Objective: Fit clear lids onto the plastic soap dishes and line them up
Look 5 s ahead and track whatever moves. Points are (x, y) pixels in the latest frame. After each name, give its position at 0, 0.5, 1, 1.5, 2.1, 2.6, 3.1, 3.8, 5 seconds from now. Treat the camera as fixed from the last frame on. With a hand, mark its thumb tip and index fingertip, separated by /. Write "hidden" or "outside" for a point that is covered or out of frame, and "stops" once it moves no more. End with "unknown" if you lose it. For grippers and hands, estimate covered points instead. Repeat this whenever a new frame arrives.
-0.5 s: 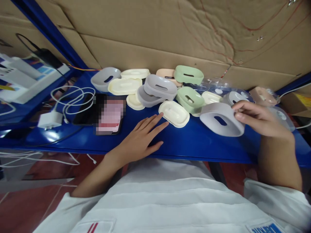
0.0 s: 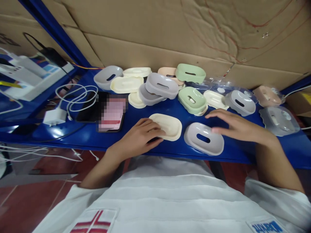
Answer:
lavender slotted soap dish: (204, 138) (201, 137) (209, 125) (178, 132) (178, 134) (177, 132) (175, 132) (177, 131) (176, 129)
cream oval soap dish tray: (166, 126) (166, 125) (170, 128) (177, 140) hidden hidden hidden hidden hidden
clear plastic lid with round sticker: (216, 85) (216, 85) (216, 85) (216, 85) (220, 84) (194, 121) (175, 129) stops
left hand: (161, 138)/(165, 135) (154, 134)/(162, 125) (160, 139)/(163, 136) (163, 143)/(168, 138) (163, 144)/(167, 140) (163, 144)/(169, 132) (163, 143)/(166, 131) (163, 140)/(167, 131) (162, 139)/(165, 131)
right hand: (212, 132)/(204, 120) (209, 142)/(202, 130) (215, 140)/(203, 126) (183, 151)/(172, 137) (220, 82)/(225, 74) (204, 131)/(205, 116) (183, 146)/(180, 128) (185, 144)/(181, 129) (183, 144)/(181, 125)

